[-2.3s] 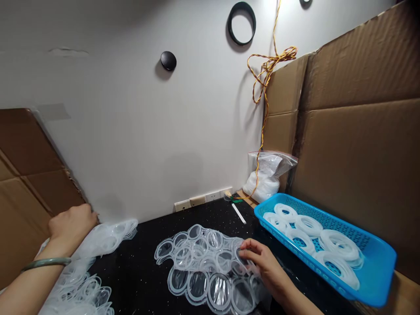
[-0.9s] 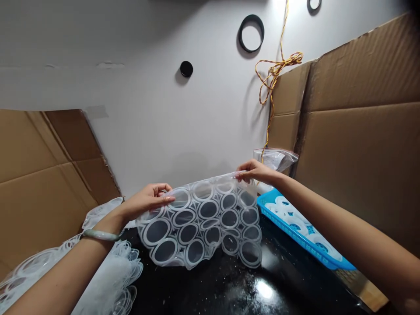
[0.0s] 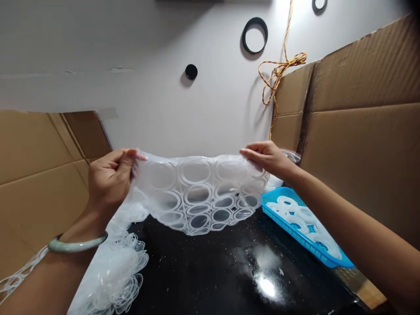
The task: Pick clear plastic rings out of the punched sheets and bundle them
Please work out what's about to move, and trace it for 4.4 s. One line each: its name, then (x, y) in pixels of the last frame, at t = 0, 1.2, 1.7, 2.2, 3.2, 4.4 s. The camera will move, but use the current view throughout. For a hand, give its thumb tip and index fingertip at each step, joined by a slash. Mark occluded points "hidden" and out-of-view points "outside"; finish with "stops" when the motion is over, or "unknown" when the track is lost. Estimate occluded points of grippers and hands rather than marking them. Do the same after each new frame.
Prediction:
clear punched sheet of plastic rings: (198, 192) (163, 229) (165, 226) (176, 200) (207, 242) (207, 233)
left hand: (144, 153)/(149, 162) (166, 155)/(164, 167) (162, 151)/(159, 161) (136, 149)/(138, 161) (181, 199)/(180, 199) (180, 190)/(178, 197)
right hand: (238, 152)/(249, 162) (198, 198)/(194, 184) (197, 198)/(193, 199) (223, 167)/(222, 171) (224, 188)/(226, 192) unknown

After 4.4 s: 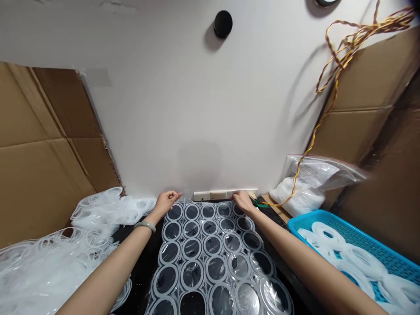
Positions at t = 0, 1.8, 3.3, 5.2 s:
clear punched sheet of plastic rings: (212, 255) (217, 283) (212, 262) (214, 268)
left hand: (183, 192)/(179, 200) (161, 196)/(158, 193) (209, 225)/(208, 211) unknown

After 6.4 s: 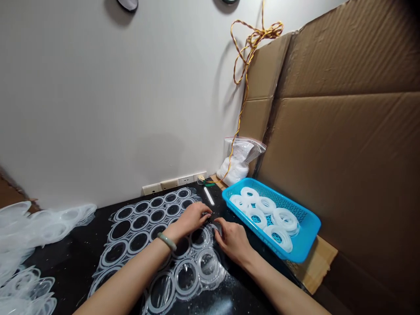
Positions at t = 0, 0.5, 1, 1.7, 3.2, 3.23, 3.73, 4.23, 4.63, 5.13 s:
clear punched sheet of plastic rings: (157, 241) (161, 235) (158, 240) (159, 252) (159, 252) (159, 252) (159, 252) (159, 252) (159, 252) (164, 246)
slim metal tweezers: (209, 196) hidden hidden (160, 275) outside outside (142, 297) (206, 235) (210, 199) (189, 191)
left hand: (210, 216)/(212, 216) (211, 199)/(213, 204) (205, 224)/(209, 228) outside outside outside outside outside outside/(188, 309) (217, 269)/(224, 269)
right hand: (217, 231)/(214, 224) (216, 232)/(214, 230) (213, 232)/(211, 213) outside outside outside outside (173, 257)/(173, 256) (193, 203)/(190, 202) (186, 197)/(188, 193)

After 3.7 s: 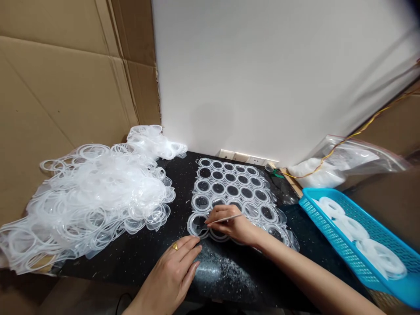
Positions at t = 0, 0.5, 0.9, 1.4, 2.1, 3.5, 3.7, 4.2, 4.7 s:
clear punched sheet of plastic rings: (234, 199) (234, 199) (234, 199) (227, 198) (218, 159) (237, 204) (238, 206) (236, 203) (236, 203)
slim metal tweezers: (224, 219) (281, 210) (285, 184) (253, 168) (283, 132) (309, 246) (310, 256) (251, 221) (217, 218)
left hand: (194, 262)/(206, 247) (207, 246)/(216, 241) (265, 252)/(270, 247) (284, 239)/(291, 243) (241, 129)/(251, 123) (193, 231)/(204, 237) (191, 241)/(203, 243) (197, 265)/(207, 245) (194, 265)/(206, 246)
right hand: (209, 226)/(206, 227) (264, 208)/(257, 208) (280, 178)/(269, 177) (256, 171)/(257, 169) (272, 141)/(276, 139) (294, 232)/(300, 243) (297, 241)/(306, 254) (238, 225)/(227, 226) (203, 228)/(205, 231)

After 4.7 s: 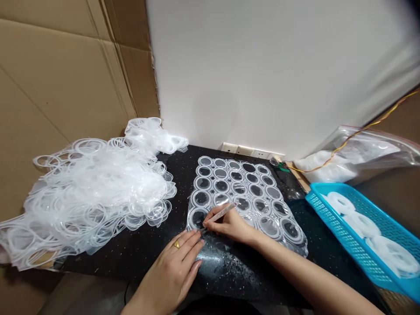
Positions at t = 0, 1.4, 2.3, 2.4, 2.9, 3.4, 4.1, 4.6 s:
slim metal tweezers: (219, 214) (216, 194) (217, 199) (216, 206) (227, 163) (219, 180) (213, 180) (220, 161)
left hand: (195, 262)/(208, 243) (198, 230)/(208, 218) (199, 231)/(207, 218) (198, 231)/(206, 218) (199, 230)/(207, 220) (199, 208)/(207, 199) (198, 209)/(205, 198) (204, 189)/(210, 184)
right hand: (204, 225)/(206, 228) (205, 198)/(204, 204) (205, 203)/(201, 205) (203, 208)/(199, 208) (215, 163)/(211, 165) (206, 183)/(206, 186) (205, 177)/(203, 178) (208, 162)/(207, 167)

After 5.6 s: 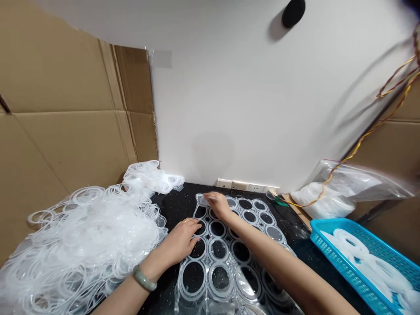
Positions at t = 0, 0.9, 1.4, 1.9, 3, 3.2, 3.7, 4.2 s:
slim metal tweezers: (210, 199) (212, 194) (213, 193) (213, 193) (215, 173) (218, 178) (126, 217) (174, 192)
small clear plastic film scrap: hidden hidden hidden hidden (210, 178) (207, 188) hidden hidden
left hand: (197, 237)/(204, 227) (197, 219)/(204, 212) stops
right hand: (205, 197)/(202, 197) (201, 199)/(200, 201) (201, 199)/(201, 202) (201, 198)/(201, 202) (207, 175)/(206, 179) (207, 179)/(206, 184) (107, 229)/(113, 230) (157, 202)/(155, 203)

